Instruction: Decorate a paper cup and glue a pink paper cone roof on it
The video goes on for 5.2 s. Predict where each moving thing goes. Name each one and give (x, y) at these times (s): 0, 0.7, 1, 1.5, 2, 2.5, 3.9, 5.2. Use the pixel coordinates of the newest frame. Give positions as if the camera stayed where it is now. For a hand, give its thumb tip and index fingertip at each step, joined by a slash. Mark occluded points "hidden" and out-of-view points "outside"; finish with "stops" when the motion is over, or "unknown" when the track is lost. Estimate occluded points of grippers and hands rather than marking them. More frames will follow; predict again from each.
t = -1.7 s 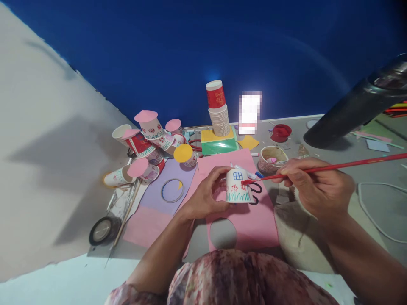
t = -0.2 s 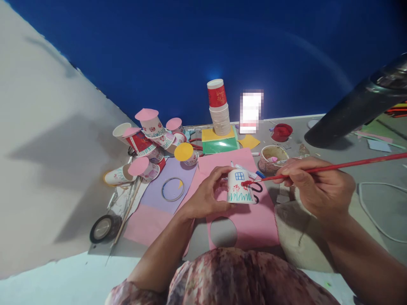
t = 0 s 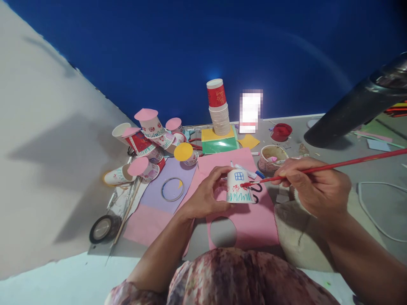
white paper cup with drawn window, flowers and grass: (239, 186) (239, 185) (239, 185) (240, 186) (241, 186) (241, 187) (232, 175) (224, 168)
long red paintbrush: (328, 168) (335, 164) (337, 164) (330, 169) (329, 167) (329, 167) (372, 159) (333, 114)
left hand: (237, 209)/(237, 172) (236, 208)/(237, 171) (235, 207)/(235, 170) (236, 209)/(238, 171) (238, 210)/(238, 172) (238, 210)/(237, 172) (236, 193)/(228, 162) (225, 180)/(213, 156)
right hand: (285, 170)/(280, 176) (303, 162)/(295, 169) (301, 163)/(293, 171) (287, 172)/(282, 179) (286, 174)/(282, 179) (288, 171)/(283, 178) (311, 152)/(300, 156) (297, 122)/(302, 117)

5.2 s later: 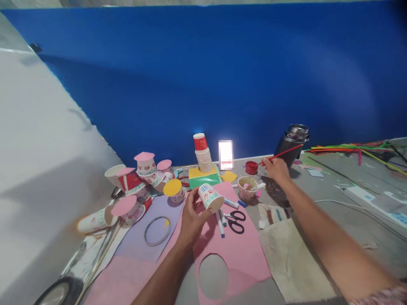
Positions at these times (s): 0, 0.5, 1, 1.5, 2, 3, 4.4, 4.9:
white paper cup with drawn window, flowers and grass: (211, 197) (212, 197) (213, 193) (198, 188) (194, 194) (202, 203) (212, 210) (214, 209)
white marker with teal end: (223, 217) (223, 217) (223, 217) (223, 217) (223, 217) (237, 197) (226, 204) (223, 200)
left hand: (212, 208)/(201, 188) (214, 213)/(203, 185) (213, 209)/(204, 182) (200, 202)/(189, 180) (197, 206)/(186, 187) (197, 218)/(197, 191) (211, 231)/(208, 198) (216, 239)/(207, 195)
right hand: (260, 160)/(263, 157) (261, 175)/(269, 181) (263, 171)/(271, 178) (235, 206)/(240, 211) (226, 209)/(219, 209) (233, 199)/(231, 200) (221, 228)/(218, 192) (222, 228)/(218, 194)

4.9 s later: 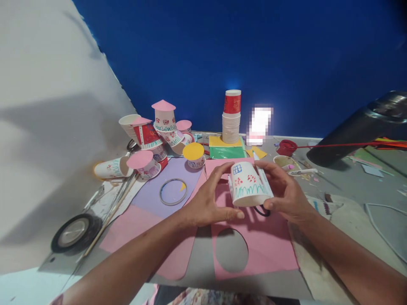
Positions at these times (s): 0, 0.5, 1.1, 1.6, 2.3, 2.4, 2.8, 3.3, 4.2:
white paper cup with drawn window, flowers and grass: (247, 184) (241, 194) (236, 185) (237, 191) (238, 193) stops
white marker with teal end: (262, 175) (256, 184) (295, 187) (290, 198) stops
left hand: (247, 218)/(238, 166) (240, 216)/(243, 174) (236, 204)/(235, 171) (233, 207)/(241, 178) (233, 209)/(241, 179) (233, 209)/(241, 179) (232, 210)/(242, 179) (232, 210)/(243, 180) (233, 211)/(245, 182)
right hand: (258, 208)/(252, 168) (245, 217)/(243, 175) (270, 190)/(265, 177) (264, 195)/(264, 197) (259, 198)/(258, 201) (259, 197)/(258, 200) stops

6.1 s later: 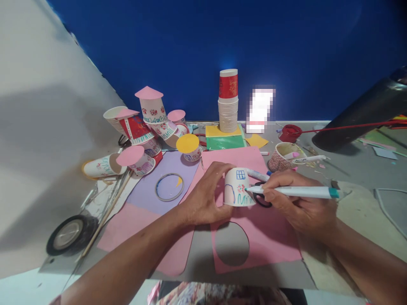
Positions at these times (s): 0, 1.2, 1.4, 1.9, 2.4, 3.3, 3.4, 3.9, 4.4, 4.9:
white marker with teal end: (293, 191) (295, 193) (290, 195) (291, 195) (289, 196) (293, 196) (291, 197) (296, 196) (301, 188) (306, 181)
right hand: (265, 188)/(264, 194) (264, 191)/(264, 197) (262, 192)/(261, 199) (261, 194)/(262, 201) (260, 194)/(260, 201) (262, 195)/(264, 201) (262, 196)/(263, 202) (265, 195)/(266, 201) (272, 185)/(272, 196) (276, 180)/(276, 189)

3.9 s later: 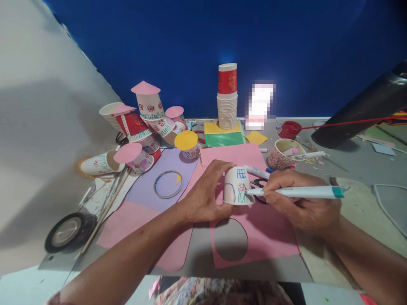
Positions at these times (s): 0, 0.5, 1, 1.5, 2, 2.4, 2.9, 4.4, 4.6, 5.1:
white marker with teal end: (295, 192) (300, 184) (305, 177) (304, 182) stops
right hand: (264, 191)/(265, 198) (271, 182)/(271, 192) (275, 176)/(275, 185) (274, 179)/(273, 188) (273, 179)/(272, 189) (272, 180)/(273, 191) (273, 181)/(273, 193) (274, 179)/(274, 189) (272, 181)/(275, 192) (271, 182)/(274, 195)

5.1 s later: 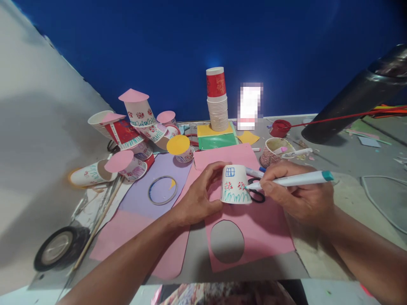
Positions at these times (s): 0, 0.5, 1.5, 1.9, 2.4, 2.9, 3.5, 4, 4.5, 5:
left hand: (224, 206)/(230, 168) (223, 206)/(230, 168) (226, 206)/(232, 169) (228, 207)/(232, 170) (228, 208)/(234, 170) (232, 208)/(233, 170) (226, 209)/(235, 171) (228, 209)/(235, 170) (223, 208)/(232, 170) (223, 207)/(232, 170)
right hand: (260, 182)/(263, 195) (263, 178)/(265, 188) (263, 178)/(263, 187) (262, 178)/(263, 187) (262, 180)/(262, 188) (260, 180)/(260, 188) (258, 182)/(258, 190) (257, 184)/(259, 190) (260, 182)/(262, 193) (261, 186)/(264, 195)

